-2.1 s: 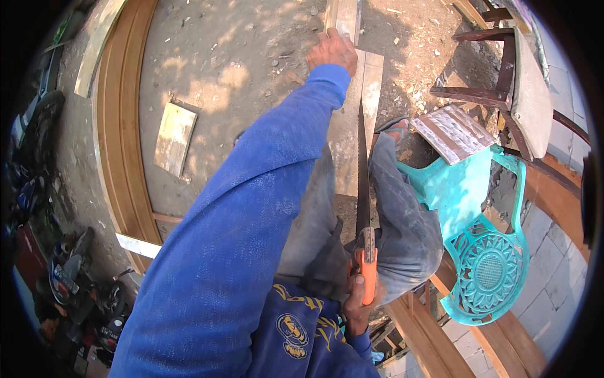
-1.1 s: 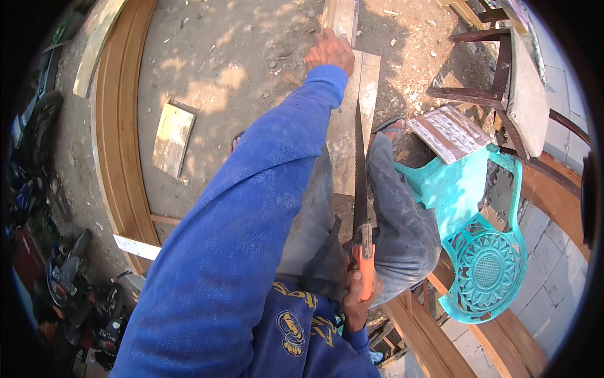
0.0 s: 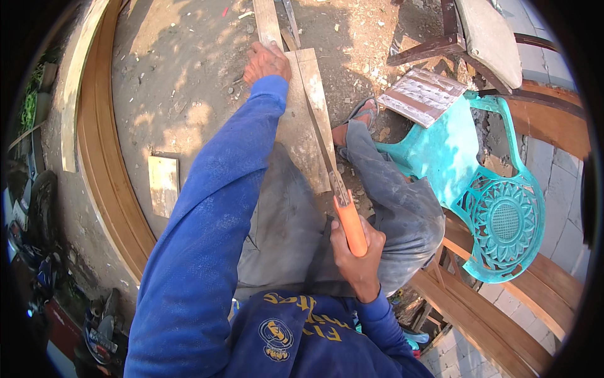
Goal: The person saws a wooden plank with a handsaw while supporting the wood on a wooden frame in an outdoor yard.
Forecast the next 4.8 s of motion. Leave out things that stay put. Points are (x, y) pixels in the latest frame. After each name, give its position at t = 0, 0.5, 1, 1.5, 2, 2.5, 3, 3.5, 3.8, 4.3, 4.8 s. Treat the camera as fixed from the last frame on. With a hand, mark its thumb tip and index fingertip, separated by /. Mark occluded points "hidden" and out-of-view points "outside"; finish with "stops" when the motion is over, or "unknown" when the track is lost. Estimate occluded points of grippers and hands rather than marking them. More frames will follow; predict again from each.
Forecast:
handsaw with orange handle: (334, 175) (344, 206) (352, 221) (349, 221) (348, 211) (343, 190) (331, 153) (330, 131) (350, 212) (353, 221) (350, 210)
short wide wooden plank with saw cut: (300, 121) (309, 121) (311, 118) (310, 121) (312, 121) (309, 121) (305, 119) (312, 119) stops
right hand: (335, 228)/(340, 221) (350, 252)/(352, 249) (362, 273)/(362, 252) (355, 270)/(355, 256) (355, 260)/(356, 240) (349, 237)/(348, 223) (339, 195)/(337, 185) (334, 178)/(334, 174) (359, 255)/(359, 235) (359, 265)/(359, 246) (359, 259)/(356, 242)

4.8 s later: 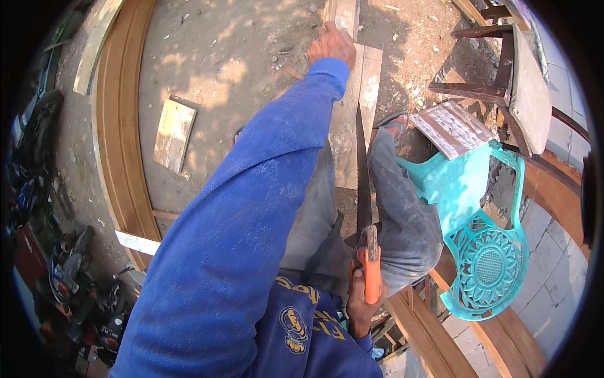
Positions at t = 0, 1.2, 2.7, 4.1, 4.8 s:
handsaw with orange handle: (366, 214) (366, 212) (365, 220) (365, 141) (369, 112)
short wide wooden plank with saw cut: (350, 116) (347, 115) (348, 117) (347, 113) (343, 92)
left hand: (345, 31)/(328, 31) (346, 32)/(328, 30) (344, 33)/(327, 31) (350, 29)/(332, 29) (367, 32)/(354, 20)
right hand: (361, 262)/(363, 245) (360, 260)/(363, 242) (359, 269)/(362, 251) (351, 169)/(351, 166) (354, 144)/(355, 142)

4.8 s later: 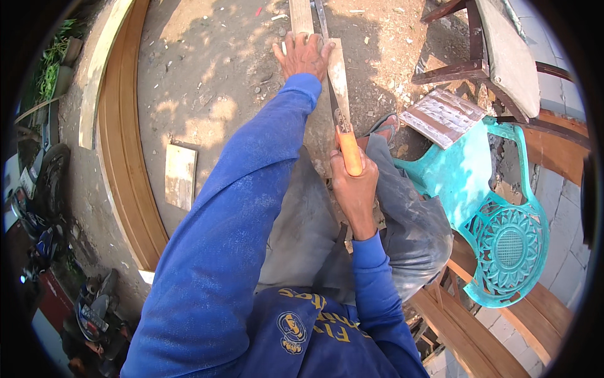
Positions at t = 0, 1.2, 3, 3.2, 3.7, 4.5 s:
handsaw with orange handle: (343, 123) (349, 128) (353, 174) (358, 187) (363, 217) (351, 135)
right hand: (335, 158)/(337, 155) (347, 173)/(348, 170) (353, 221)/(354, 213) (360, 233)/(360, 219) (365, 264)/(365, 245) (348, 174)/(348, 171)

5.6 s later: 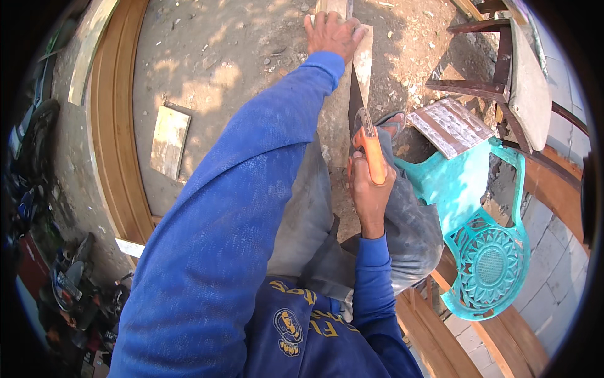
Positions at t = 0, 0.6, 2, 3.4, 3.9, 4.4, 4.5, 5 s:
handsaw with orange handle: (364, 124) (364, 132) (363, 221) (366, 159) (365, 143) (354, 119) (357, 120) (358, 224)
short wide wooden plank with saw cut: (342, 97) (342, 95) (341, 95) (338, 93) (341, 94) (325, 78) (329, 78) (332, 82)
left hand: (364, 31)/(356, 21) (362, 31)/(354, 21) (359, 27)/(352, 18) (361, 29)/(353, 22) (357, 28)/(350, 18) (343, 35)/(345, 23) (345, 45)/(349, 33) (352, 46)/(353, 33)
right hand: (358, 164)/(356, 159) (353, 175)/(353, 168) (357, 270)/(359, 251) (360, 204)/(359, 203) (355, 186)/(355, 176) (342, 147)/(342, 156) (344, 148)/(345, 156) (349, 274)/(354, 262)

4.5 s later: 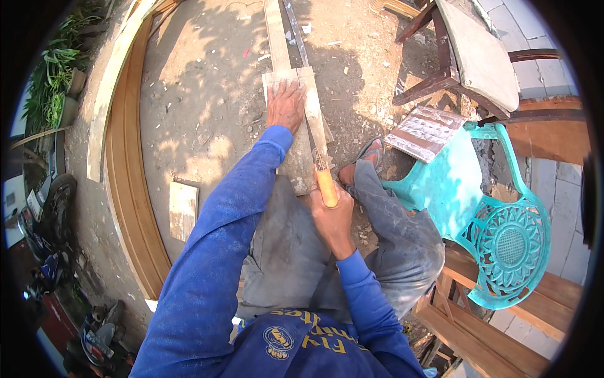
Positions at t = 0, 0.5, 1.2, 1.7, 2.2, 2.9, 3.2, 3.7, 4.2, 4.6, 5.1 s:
handsaw with orange handle: (319, 159) (342, 246) (331, 193) (325, 173) (345, 232) (332, 164) (350, 247) (344, 231) (338, 208) (332, 168) (336, 174)
short wide wooden plank with saw cut: (297, 130) (301, 133) (302, 134) (299, 132) (305, 137) (311, 135) (305, 137) (304, 137) (304, 137) (310, 136) (314, 134)
left hand: (301, 97)/(302, 86) (306, 96)/(305, 84) (308, 96)/(306, 84) (308, 97)/(306, 85) (309, 99)/(308, 87) (315, 95)/(312, 83) (309, 96)/(306, 84) (309, 95)/(306, 83) (308, 97)/(305, 85) (314, 95)/(312, 83) (316, 96)/(314, 84)
right hand: (314, 186)/(319, 193) (344, 292)/(347, 281) (338, 237)/(340, 228) (323, 200)/(326, 203) (348, 273)/(349, 263) (335, 201)/(336, 204) (355, 290)/(354, 273) (352, 276)/(352, 258) (345, 251)/(343, 238) (334, 200)/(334, 199) (340, 214)/(339, 211)

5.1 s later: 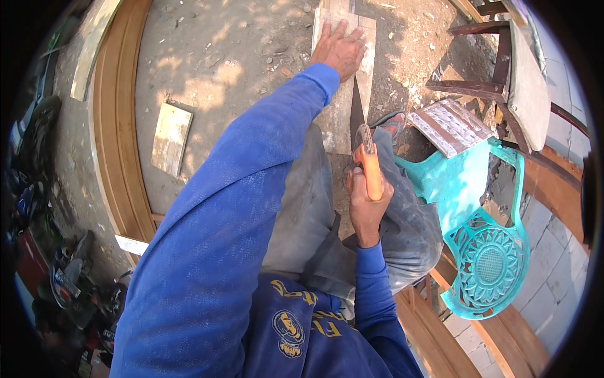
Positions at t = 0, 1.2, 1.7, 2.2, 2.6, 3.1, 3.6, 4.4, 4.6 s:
handsaw with orange handle: (365, 138) (356, 142) (351, 143) (361, 206) (352, 186) (363, 172) (362, 171) (363, 228) (360, 148)
short wide wooden plank with saw cut: (343, 87) (334, 84) (328, 82) (336, 83) (321, 84) (336, 85) (332, 84) (334, 84) hidden
left hand: (360, 49)/(360, 37) (349, 54)/(351, 41) (350, 63)/(350, 51) (360, 65)/(360, 52) (352, 65)/(352, 54) (356, 58)/(356, 46) stops
right hand: (359, 182)/(357, 178) (347, 169)/(346, 169) (345, 162)/(347, 166) (356, 239)/(361, 231) (354, 232)/(352, 228) (361, 210)/(356, 218) (360, 221)/(356, 221) (363, 283)/(360, 267) (361, 181)/(356, 193)

